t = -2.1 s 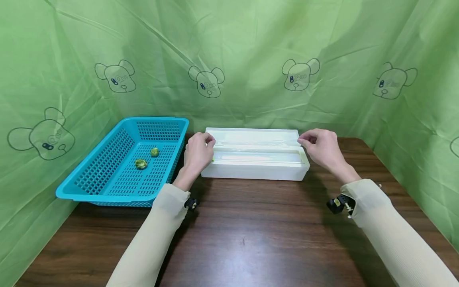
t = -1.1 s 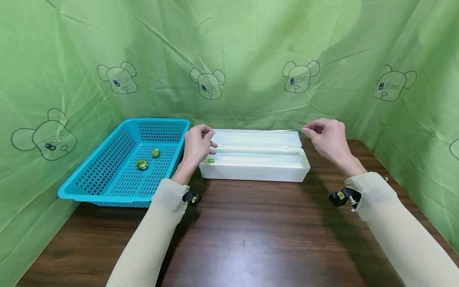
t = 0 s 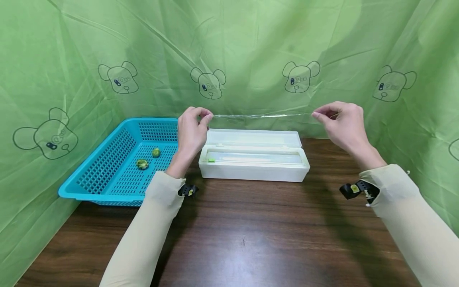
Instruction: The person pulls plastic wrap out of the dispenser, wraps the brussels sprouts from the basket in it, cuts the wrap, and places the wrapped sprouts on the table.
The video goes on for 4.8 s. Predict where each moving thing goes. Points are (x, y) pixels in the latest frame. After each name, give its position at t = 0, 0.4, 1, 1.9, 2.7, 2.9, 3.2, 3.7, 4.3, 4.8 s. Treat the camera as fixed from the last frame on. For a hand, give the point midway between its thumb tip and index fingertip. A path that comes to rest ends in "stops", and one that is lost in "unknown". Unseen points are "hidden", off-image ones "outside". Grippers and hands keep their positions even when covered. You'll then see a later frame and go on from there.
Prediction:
clear plastic wrap sheet: (258, 132) (259, 129) (261, 126) (262, 137) (259, 179) (258, 185) (257, 190) (255, 195) (254, 195) (254, 188)
left hand: (209, 114) (208, 109) (206, 105) (201, 120) (201, 190) (201, 204) (201, 214) (202, 221) (204, 223) (204, 207)
right hand: (315, 112) (321, 107) (328, 104) (338, 127) (331, 200) (329, 217) (326, 231) (317, 237) (310, 236) (309, 220)

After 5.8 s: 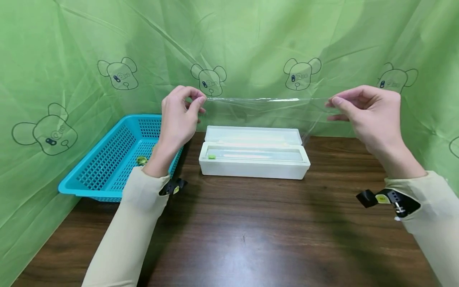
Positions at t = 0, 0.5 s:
right hand: (335, 98) (342, 88)

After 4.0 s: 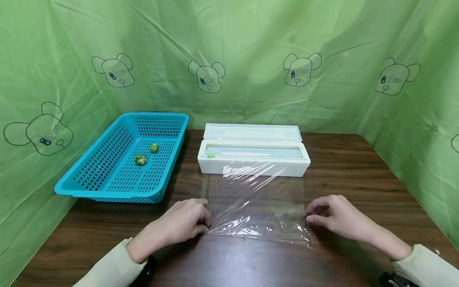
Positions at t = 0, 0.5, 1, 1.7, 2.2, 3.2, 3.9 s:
clear plastic wrap sheet: (255, 202) (255, 202) (255, 202) (255, 194) (255, 195) (254, 134) (258, 108)
left hand: (205, 231) (206, 190) (206, 171) (209, 165) (210, 190) (200, 114) (203, 80)
right hand: (306, 219) (306, 184) (302, 180) (299, 172) (293, 210) (302, 129) (325, 75)

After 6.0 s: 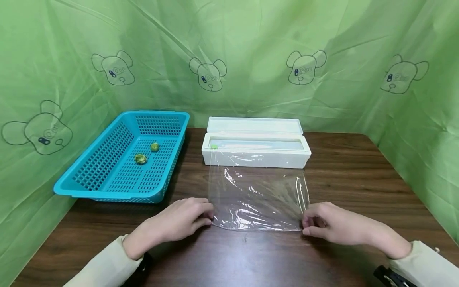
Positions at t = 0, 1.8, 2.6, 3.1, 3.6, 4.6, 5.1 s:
green brussels sprout: (141, 159) (141, 159) (141, 159) (141, 159) (144, 159) (148, 156) (147, 137)
left hand: (209, 224) (141, 149) (138, 160) (142, 159) (141, 160) (146, 158) (145, 138)
right hand: (304, 234) (293, 200) (299, 205) stops

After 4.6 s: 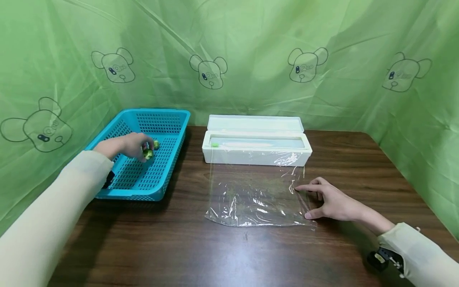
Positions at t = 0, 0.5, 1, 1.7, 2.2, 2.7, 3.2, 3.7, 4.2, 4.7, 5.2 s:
green brussels sprout: (148, 154) (147, 134) (171, 127) (219, 160) (243, 183) (257, 206) (258, 209) stops
left hand: (146, 156) (145, 136) (169, 131) (216, 162) (240, 187) (253, 208) (254, 210) (256, 211) (248, 205) (216, 227) (210, 224)
right hand: (300, 204) (299, 203) (300, 203) (300, 204) (300, 204) (300, 204) (300, 204) (300, 204) (304, 202) (309, 229) (309, 230)

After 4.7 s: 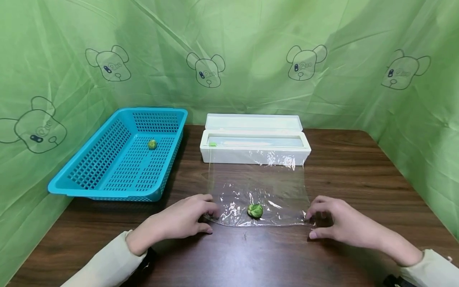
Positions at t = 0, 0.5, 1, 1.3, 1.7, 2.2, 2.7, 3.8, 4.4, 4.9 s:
clear plastic wrap sheet: (257, 191) (257, 190) (257, 187) (257, 187) (258, 188) (259, 187) (259, 187) (260, 185) (259, 181) (258, 181)
left hand: (215, 228) (208, 225) (207, 216) (207, 209) (216, 226) (213, 216) (216, 211) (259, 207) (253, 203) (234, 204)
right hand: (308, 230) (308, 230) (309, 222) (309, 215) (308, 214) (309, 212) (305, 209) (292, 205) (262, 207) (262, 204)

